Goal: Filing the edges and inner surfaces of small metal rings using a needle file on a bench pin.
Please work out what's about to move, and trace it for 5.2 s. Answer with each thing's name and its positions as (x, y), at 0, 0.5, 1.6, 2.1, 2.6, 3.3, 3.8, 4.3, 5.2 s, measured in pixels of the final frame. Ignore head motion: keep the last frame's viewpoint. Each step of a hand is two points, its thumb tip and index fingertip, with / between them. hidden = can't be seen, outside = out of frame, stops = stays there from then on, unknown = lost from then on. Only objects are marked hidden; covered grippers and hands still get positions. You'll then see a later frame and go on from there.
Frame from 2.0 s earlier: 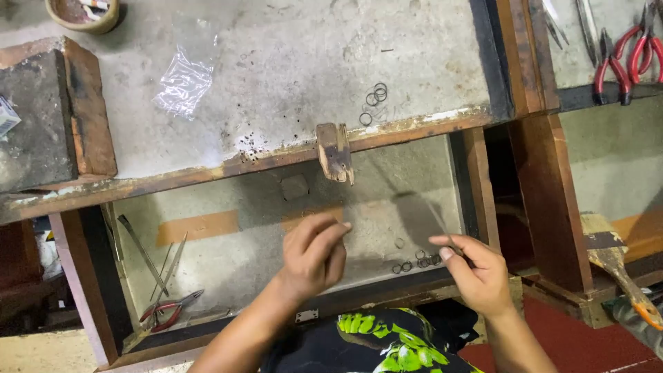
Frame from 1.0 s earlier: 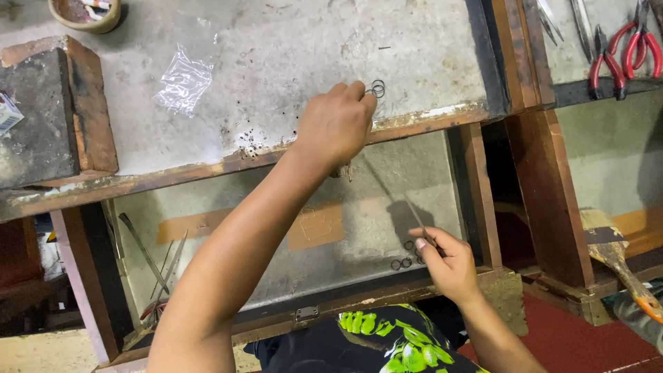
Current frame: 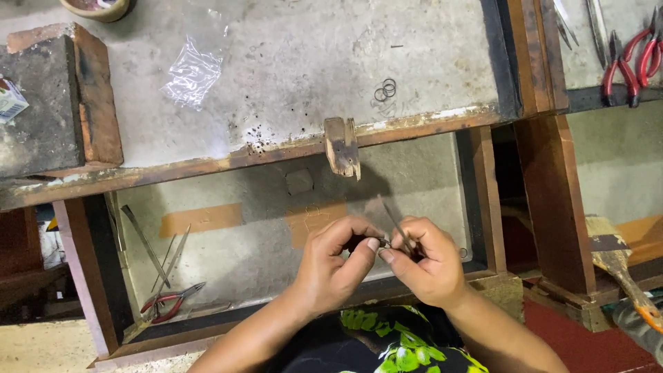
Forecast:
steel needle file: (398, 227) (380, 228) (378, 226) (374, 199) (368, 201) (364, 198) (360, 198) (365, 207) (394, 198)
small dark metal ring: (382, 245) (374, 246) (374, 238) (368, 220) (365, 222) (361, 225) (361, 226) (359, 222) (361, 198)
left hand: (375, 240)/(378, 242) (366, 246)/(361, 249) (372, 236)/(378, 231) (366, 223)/(369, 220) (364, 221)/(366, 218) (360, 221)/(364, 222) (362, 222)/(358, 223) (364, 222)/(364, 224) (359, 202)/(365, 208)
right hand: (385, 253)/(396, 248) (377, 249)/(385, 249) (382, 233)/(390, 237) (376, 218)/(378, 213) (373, 216)/(372, 213) (367, 224)/(371, 223) (368, 225)/(371, 226) (368, 225)/(371, 226) (380, 211)/(379, 198)

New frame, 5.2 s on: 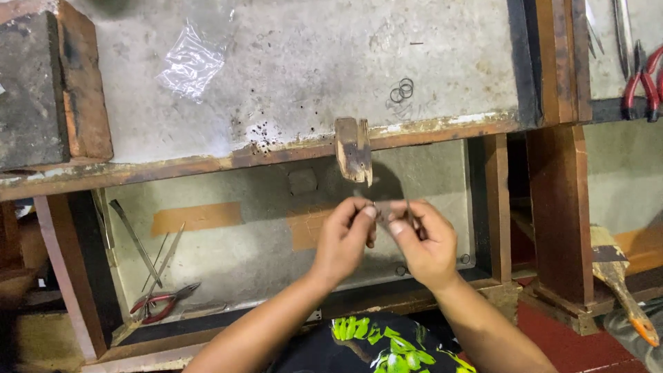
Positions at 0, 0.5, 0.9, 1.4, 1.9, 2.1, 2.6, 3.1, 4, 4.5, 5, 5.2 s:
steel needle file: (407, 207) (398, 205) (395, 214) (390, 209) (389, 207) (388, 207) (397, 208) (390, 206) (384, 198) (376, 186) (371, 179) (364, 160)
small dark metal ring: (378, 211) (368, 190) stops
left hand: (369, 210)/(375, 216) (368, 195)/(377, 200) (366, 190)/(372, 204) (362, 193)/(364, 208) (368, 190)/(358, 204) (364, 202)/(364, 198) (367, 193)/(364, 203) stops
right hand: (392, 220)/(391, 207) (412, 242)/(411, 218) (417, 249)/(413, 227) (412, 242)/(408, 223) (412, 240)/(407, 222) (412, 241)/(406, 223) (414, 241)/(411, 222) (413, 238)/(406, 221) (407, 230)/(399, 213) (402, 221)/(393, 203) (397, 213)/(387, 194) (388, 194)/(380, 174)

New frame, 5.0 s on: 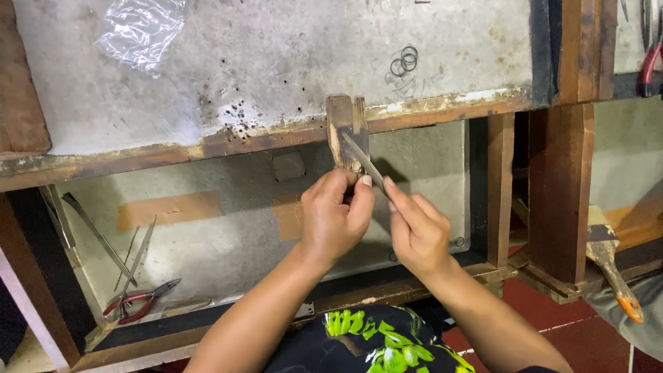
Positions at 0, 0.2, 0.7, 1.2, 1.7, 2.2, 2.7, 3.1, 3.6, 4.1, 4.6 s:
steel needle file: (368, 166) (362, 145) (360, 147) (363, 146) (363, 145) (370, 152) (368, 157) (369, 140) (388, 190) (360, 156) (359, 150)
right hand: (396, 204)/(386, 183) (388, 184)/(380, 162) (390, 187)/(379, 167) (389, 187)/(381, 165) (391, 188)/(382, 165) (397, 193)/(388, 171) (396, 199)/(386, 177) (391, 184)/(384, 162) (410, 219)/(399, 198) (394, 195)/(380, 174) (389, 194)/(378, 171)

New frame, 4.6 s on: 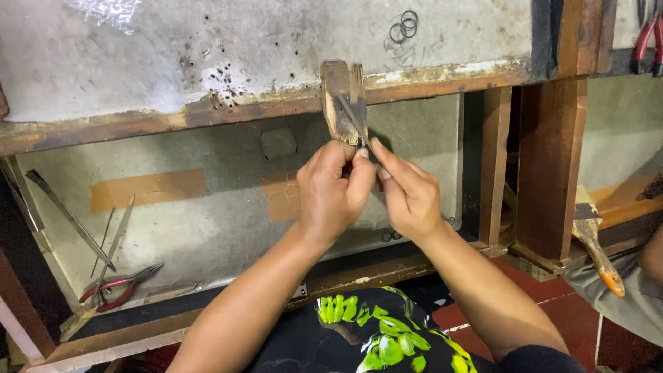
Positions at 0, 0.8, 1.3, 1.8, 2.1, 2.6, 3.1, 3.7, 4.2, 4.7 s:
steel needle file: (355, 123) (354, 121) (354, 119) (352, 119) (375, 154) (402, 172) (412, 151) (422, 139) (395, 125) (380, 117)
small dark metal ring: (362, 147) (362, 148) (362, 147) (361, 147) (362, 148) (362, 150) (391, 199) (390, 195) (373, 168) (366, 156)
left hand: (359, 153)/(356, 167) (361, 154)/(355, 166) (360, 154)/(355, 166) (359, 153)/(354, 166) (361, 154)/(356, 166) (359, 156)/(356, 169) (391, 207)/(382, 217) (384, 202)/(387, 189) (365, 168)/(369, 167) (355, 154)/(360, 162)
right hand: (386, 170)/(375, 145) (383, 166)/(372, 143) (382, 161)/(369, 138) (381, 162)/(371, 139) (399, 192)/(391, 168) (421, 212)/(415, 187) (402, 201)/(385, 182) (393, 195)/(392, 186) (380, 167)/(380, 159) (379, 159)/(376, 152)

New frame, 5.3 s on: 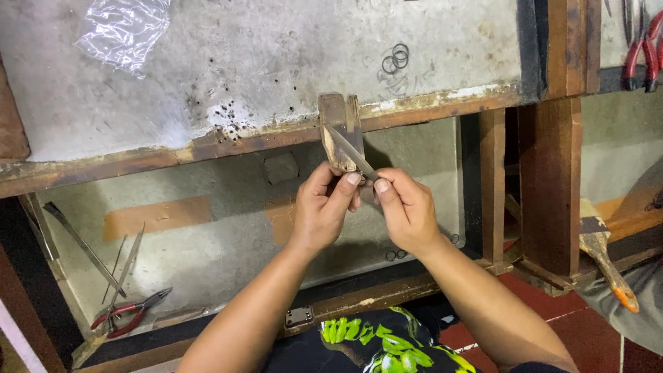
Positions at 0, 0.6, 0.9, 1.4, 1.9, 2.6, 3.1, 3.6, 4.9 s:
steel needle file: (354, 156) (357, 162) (382, 165) (354, 158) (344, 157) (351, 160) (349, 159) (374, 162) (374, 163)
right hand: (383, 180)/(368, 185) (388, 182)/(379, 189) (409, 186)/(398, 190) (388, 176)/(379, 180) (379, 171)/(371, 175) (387, 176)/(377, 180) (384, 172)/(375, 178) (407, 183)/(398, 187) (406, 186)/(399, 190)

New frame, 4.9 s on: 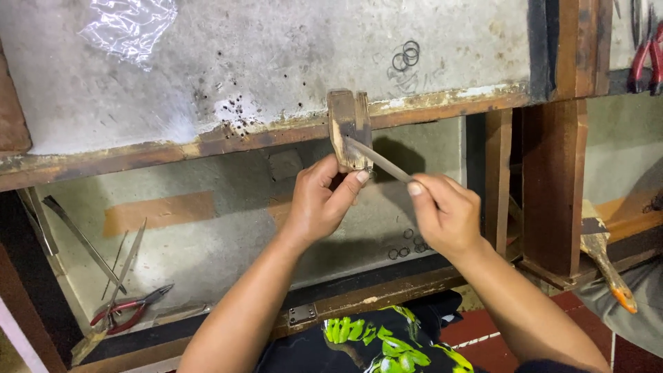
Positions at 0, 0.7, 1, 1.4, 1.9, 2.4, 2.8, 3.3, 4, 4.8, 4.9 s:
steel needle file: (381, 162) (373, 162) (383, 172) (392, 167) (411, 207) (409, 194) (386, 163) (385, 181) (394, 187) (382, 165) (390, 173)
small dark metal ring: (368, 175) (369, 175) (369, 175) (384, 197) (391, 216) (385, 209) (370, 173) stops
left hand: (363, 169)/(357, 180) (363, 169)/(358, 181) (364, 169)/(360, 179) (378, 193)/(385, 199) (384, 209)/(394, 196) (378, 204)/(386, 206) (362, 177)/(373, 189) (365, 178)/(375, 189) (364, 175)/(377, 191) (367, 176)/(371, 188) (367, 176)/(370, 188)
right hand: (413, 185)/(405, 189) (406, 182)/(396, 185) (410, 189)/(402, 192) (383, 202)/(384, 189) (388, 225)/(397, 219) (380, 214)/(389, 209) (409, 201)/(402, 184) (410, 216)/(404, 204) (417, 216)/(411, 206) (411, 196)/(404, 187) (419, 204)/(412, 196)

